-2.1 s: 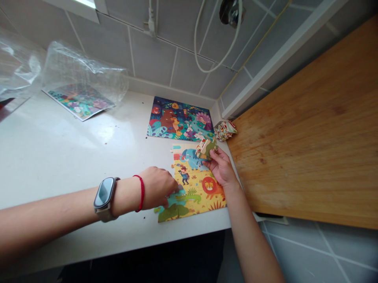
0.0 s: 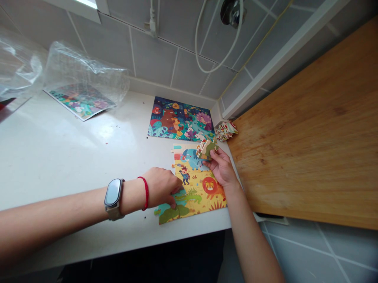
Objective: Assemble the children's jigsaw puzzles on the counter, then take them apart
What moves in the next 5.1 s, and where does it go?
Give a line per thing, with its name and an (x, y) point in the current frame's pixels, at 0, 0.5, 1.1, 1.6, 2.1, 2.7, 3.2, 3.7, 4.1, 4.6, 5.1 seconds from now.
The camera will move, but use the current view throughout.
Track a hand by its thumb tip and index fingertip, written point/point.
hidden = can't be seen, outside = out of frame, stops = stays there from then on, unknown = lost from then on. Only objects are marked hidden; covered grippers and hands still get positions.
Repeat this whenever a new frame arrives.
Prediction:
stack of jigsaw pieces: (207, 148) (206, 148) (206, 149) (199, 162) (200, 160) (205, 151) stops
jigsaw piece with hippo body: hidden hidden hidden hidden (186, 157) (175, 162) (169, 182) (167, 182) (167, 184) (167, 188) (167, 188)
left hand: (175, 207)/(171, 195) (174, 207)/(171, 196) (175, 202)/(172, 191) (191, 166)/(194, 167) (180, 158)/(181, 158) (172, 153)/(177, 155) (170, 169)/(174, 173) (169, 168)/(173, 174) (168, 172)/(173, 176) (174, 182)/(172, 172) (175, 180)/(170, 174)
right hand: (210, 151)/(210, 147) (210, 151)/(210, 147) (210, 151)/(210, 146) (202, 166)/(199, 156) (201, 163)/(197, 157) (208, 153)/(208, 148) stops

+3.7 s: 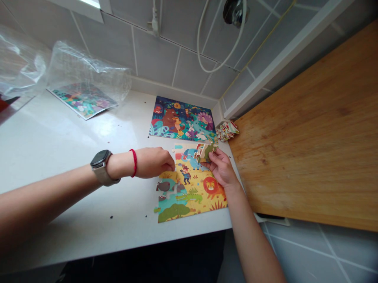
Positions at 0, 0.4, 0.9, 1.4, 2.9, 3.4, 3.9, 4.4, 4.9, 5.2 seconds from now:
stack of jigsaw pieces: (206, 152) (206, 152) (206, 151) (206, 152) (206, 151) (198, 160) (203, 154) (207, 150) stops
jigsaw piece with leopard: hidden hidden hidden hidden hidden hidden (182, 151) (170, 164) (167, 166) (167, 168)
left hand: (170, 167)/(174, 173) (169, 171)/(174, 175) (174, 181)/(173, 172) (176, 180)/(171, 173) (173, 176)/(173, 169) (190, 164)/(196, 161) (182, 145)/(175, 154) (178, 153)/(176, 157) (172, 157)/(169, 159) (173, 160)/(173, 154)
right hand: (208, 154)/(208, 149) (208, 154)/(208, 149) (208, 154)/(207, 149) (208, 154)/(207, 149) (208, 154)/(207, 149) (202, 161)/(199, 155) (205, 155)/(206, 151) (209, 152)/(211, 148) stops

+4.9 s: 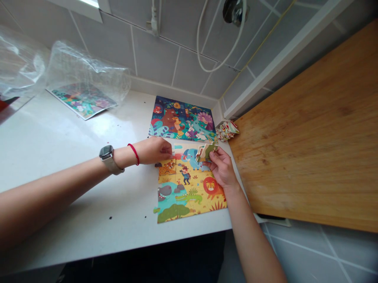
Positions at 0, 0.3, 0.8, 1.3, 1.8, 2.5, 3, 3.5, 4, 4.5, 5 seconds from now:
stack of jigsaw pieces: (207, 152) (207, 151) (207, 151) (206, 151) (206, 152) (197, 157) (205, 151) stops
left hand: (171, 157)/(168, 159) (172, 160)/(172, 155) (167, 168)/(172, 161) (165, 164)/(170, 162) (173, 160)/(173, 158) (189, 165)/(186, 160) (171, 143)/(171, 142) (165, 145)/(161, 144) (166, 139)/(163, 140) (173, 142)/(176, 142) (165, 157)/(168, 146)
right hand: (209, 153)/(211, 149) (209, 153)/(211, 149) (209, 153)/(210, 149) (209, 153)/(210, 148) (208, 153)/(209, 149) (200, 160)/(199, 157) (207, 152)/(209, 150) stops

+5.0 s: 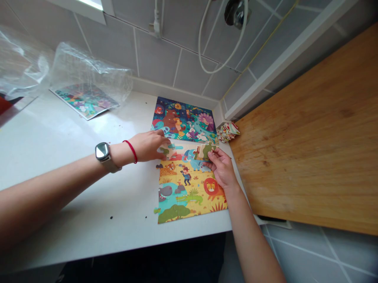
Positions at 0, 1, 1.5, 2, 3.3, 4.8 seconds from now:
stack of jigsaw pieces: (206, 151) (206, 151) (206, 152) (206, 152) (206, 153) (215, 151)
jigsaw piece with pale sky and foliage: (168, 152) (168, 151) (169, 152) (169, 151) hidden (177, 156)
corner jigsaw piece with red plant: hidden hidden hidden hidden (165, 159) (153, 217)
left hand: (166, 157)/(169, 146) (169, 154)/(169, 143) (169, 154)/(170, 145) (171, 154)/(171, 145) (172, 146)/(172, 148) (146, 221)/(158, 211)
right hand: (208, 153)/(210, 151) (208, 153)/(210, 151) (208, 153)/(210, 151) (208, 153)/(211, 151) (207, 153)/(209, 152) (218, 154)/(216, 153)

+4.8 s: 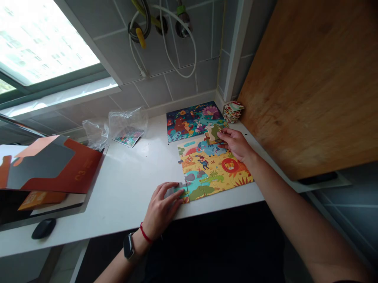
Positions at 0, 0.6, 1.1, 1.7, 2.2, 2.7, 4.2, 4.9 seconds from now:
stack of jigsaw pieces: (215, 133) (215, 133) (215, 133) (215, 134) (206, 146) (210, 138) (213, 136) (206, 145)
jigsaw piece with hippo snout: hidden hidden hidden hidden hidden (190, 151) (179, 177) (179, 180)
left hand: (180, 198)/(186, 191) (179, 199)/(184, 191) (180, 198)/(185, 191) (181, 194)/(184, 189) (202, 154)/(202, 149) (187, 149)/(185, 151) (179, 184)/(184, 179) (199, 154)/(198, 156)
right hand: (216, 134)/(220, 134) (215, 134)/(219, 135) (215, 134)/(219, 135) (214, 136)/(218, 136) (209, 146)/(208, 146) (213, 139)/(214, 138) (213, 136)/(218, 136) (210, 144)/(210, 145)

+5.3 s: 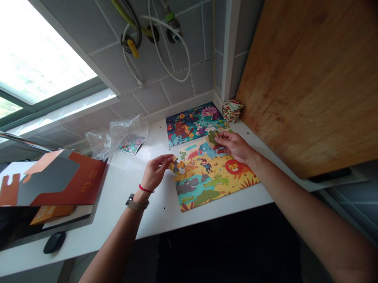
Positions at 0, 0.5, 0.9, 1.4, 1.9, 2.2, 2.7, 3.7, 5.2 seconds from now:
jigsaw piece with green treetop: (214, 138) (215, 137) (214, 137) (214, 137) (214, 137) (214, 138) (214, 138) (171, 155) (177, 156)
left hand: (174, 158)/(175, 157) (176, 159)/(179, 158) (181, 167)/(182, 159) (177, 173)/(182, 164) (178, 174)/(182, 166) (177, 177)/(185, 171) (178, 178)/(185, 172) (169, 149)/(171, 145) (177, 166)/(180, 156)
right hand: (213, 140)/(217, 139) (213, 139)/(218, 139) (213, 139)/(218, 139) (213, 139)/(218, 139) (213, 139)/(217, 139) (213, 139)/(217, 139) (212, 140)/(216, 140) (210, 145)/(209, 144) (210, 145)/(209, 145)

